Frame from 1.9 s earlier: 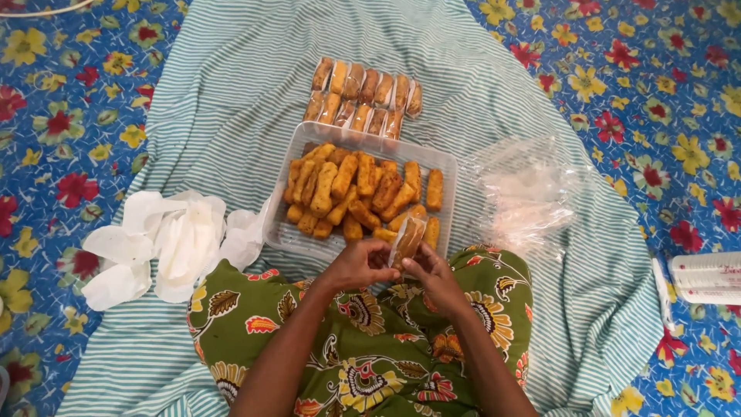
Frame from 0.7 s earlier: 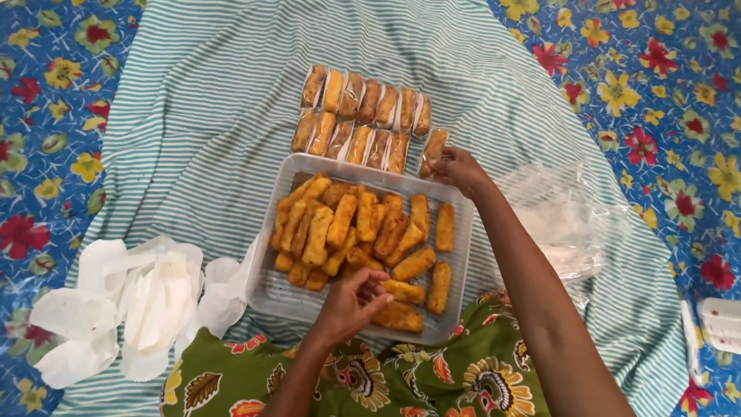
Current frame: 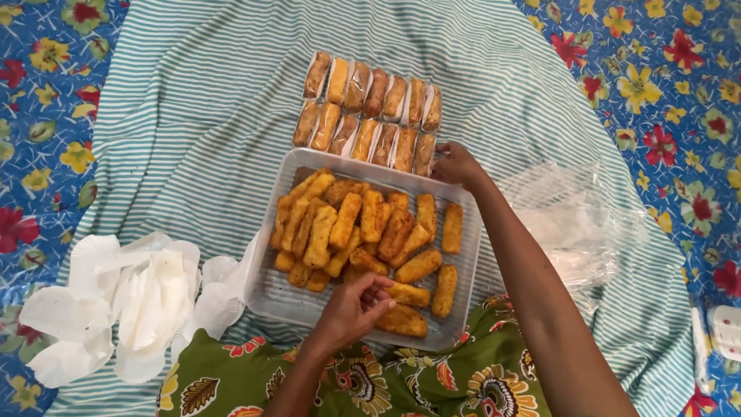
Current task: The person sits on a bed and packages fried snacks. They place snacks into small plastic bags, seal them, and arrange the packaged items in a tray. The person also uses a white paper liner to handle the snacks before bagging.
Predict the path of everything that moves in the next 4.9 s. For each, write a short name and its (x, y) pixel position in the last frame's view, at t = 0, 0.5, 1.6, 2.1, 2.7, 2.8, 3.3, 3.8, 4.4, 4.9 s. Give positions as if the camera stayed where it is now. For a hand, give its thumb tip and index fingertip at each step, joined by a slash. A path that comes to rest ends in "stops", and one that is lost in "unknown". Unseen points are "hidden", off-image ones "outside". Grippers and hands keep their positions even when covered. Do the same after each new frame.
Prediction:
left hand: (393, 303)/(392, 289) (391, 303)/(392, 289) (391, 305)/(383, 256) (320, 305)/(362, 273) (309, 329)/(388, 295) (308, 336)/(386, 299) (296, 305)/(347, 267) (313, 301)/(386, 279) (302, 313)/(362, 275) (294, 315)/(358, 286)
right hand: (430, 164)/(437, 151) (423, 163)/(434, 150) (438, 257)/(476, 216) (283, 376)/(295, 314) (382, 286)/(386, 249) (380, 297)/(391, 257) (267, 394)/(276, 329) (346, 301)/(336, 265) (338, 338)/(345, 296) (290, 396)/(301, 323)

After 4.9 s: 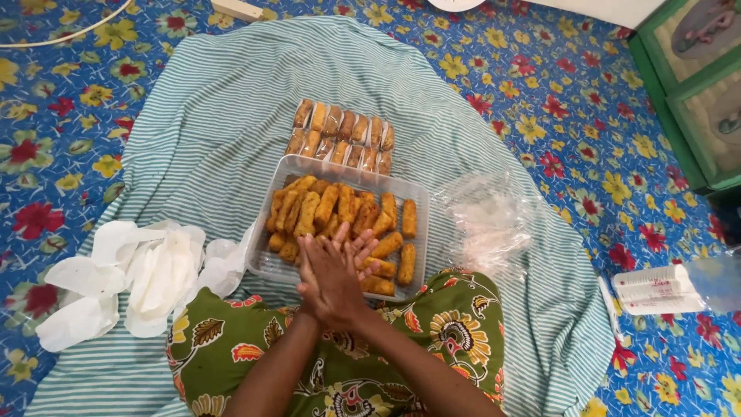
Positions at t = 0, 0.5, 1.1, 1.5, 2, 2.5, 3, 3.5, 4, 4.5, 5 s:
left hand: (298, 240)/(345, 219) (323, 240)/(374, 233) (314, 237)/(356, 219) (304, 227)/(348, 208) (326, 238)/(369, 231) (329, 250)/(374, 239) (299, 235)/(334, 211) (325, 240)/(361, 226) (333, 240)/(376, 230) (352, 239)/(376, 243) (374, 252)/(366, 232)
right hand: (299, 283)/(305, 241) (353, 233)/(353, 207) (316, 284)/(336, 242) (301, 276)/(315, 227) (344, 248)/(340, 222) (371, 249)/(375, 223) (354, 262)/(373, 229) (346, 256)/(347, 225) (370, 253)/(372, 226) (364, 274)/(371, 250) (366, 279)/(370, 251)

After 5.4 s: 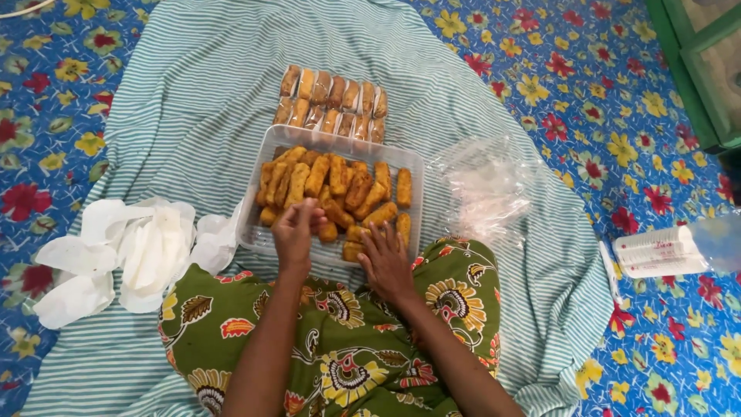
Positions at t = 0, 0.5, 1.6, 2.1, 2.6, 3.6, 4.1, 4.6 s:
white oval paper liner: hidden hidden hidden hidden (177, 217) (382, 220) (380, 228) (370, 237)
left hand: (310, 201)/(316, 203) (294, 201)/(295, 200) (219, 247)/(213, 230) (217, 253)/(208, 238) (169, 222)/(170, 224) (373, 251)/(373, 247) (368, 232)/(353, 219) (363, 235)/(358, 237)
right hand: (358, 256)/(361, 231) (360, 255)/(362, 235) (357, 255)/(358, 239) (358, 256)/(360, 242) (358, 254)/(359, 242) (389, 224)/(379, 226) (389, 225)/(381, 225) (374, 232)/(370, 230)

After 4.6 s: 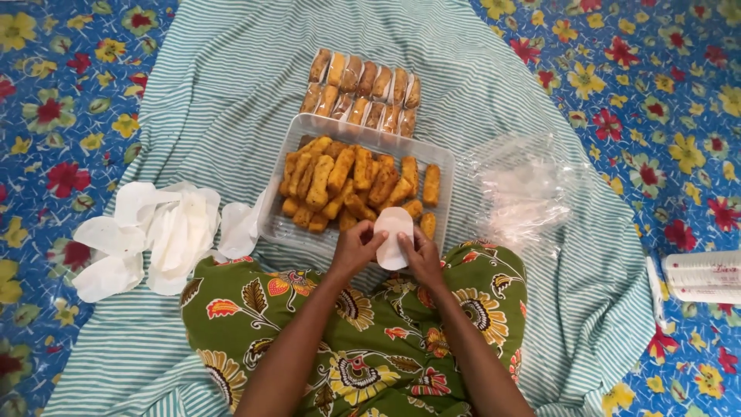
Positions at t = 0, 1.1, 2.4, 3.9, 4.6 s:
white oval paper liner: (393, 237) (326, 218) (332, 198) (318, 207) (321, 205)
left hand: (385, 234)/(380, 235) (293, 205)/(317, 195) (284, 195)/(321, 177) (269, 206)/(305, 190) (274, 203)/(310, 187)
right hand: (396, 234)/(393, 230) (406, 234)/(398, 235) (393, 236)/(396, 226) (380, 249)/(362, 245) (386, 253)/(379, 234)

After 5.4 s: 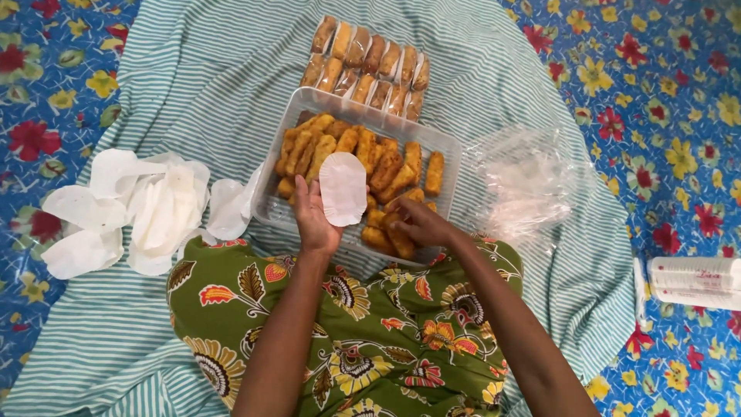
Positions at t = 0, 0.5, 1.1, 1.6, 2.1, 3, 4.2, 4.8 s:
white oval paper liner: (343, 189) (344, 189) (345, 196) (351, 199) (346, 204) (348, 202) (392, 244) (403, 242)
golden fried snack stick: (397, 236) (394, 234) (393, 227) (404, 220) (361, 205) (361, 203) (388, 238) (395, 239)
left hand: (295, 179)/(332, 164) (297, 179)/(334, 169) (299, 184)/(333, 175) (312, 185)/(341, 174) (324, 187)/(352, 173) (332, 183)/(354, 175) (379, 202)/(400, 213) (403, 270)/(397, 226)
right hand: (390, 225)/(389, 210) (386, 245)/(382, 216) (385, 252)/(387, 218) (393, 230)/(404, 192) (350, 209)/(365, 176) (356, 198)/(373, 170) (404, 252)/(403, 210) (409, 249)/(413, 219)

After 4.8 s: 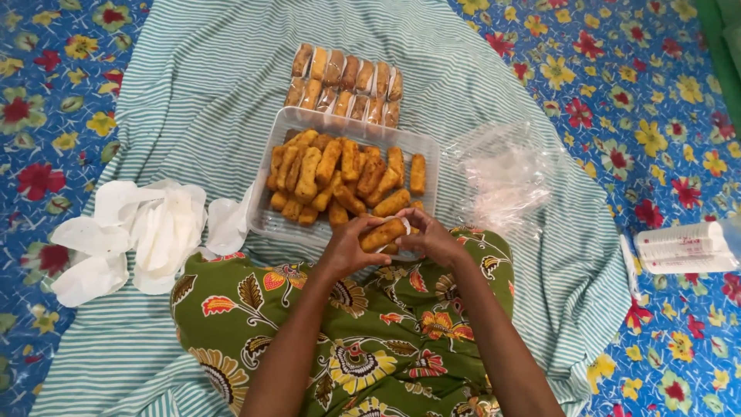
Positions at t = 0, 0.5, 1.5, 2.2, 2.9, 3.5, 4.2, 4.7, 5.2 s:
white oval paper liner: (390, 237) (393, 221) (381, 226) (382, 243) stops
golden fried snack stick: (382, 235) (381, 219) (379, 232) stops
small clear plastic bag: hidden hidden hidden hidden hidden hidden (541, 165) (565, 117) (567, 135)
left hand: (392, 263)/(382, 222) (377, 235)/(377, 211) (368, 247)/(373, 227) (364, 247)/(366, 227) (369, 224)/(364, 221) stops
right hand: (397, 244)/(398, 215) (396, 231)/(400, 203) (397, 243)/(397, 227) (429, 226)/(432, 220) (431, 226)/(434, 219) (516, 196)/(528, 190) (562, 168)/(566, 172) (596, 140)/(598, 144) (609, 155)/(605, 157)

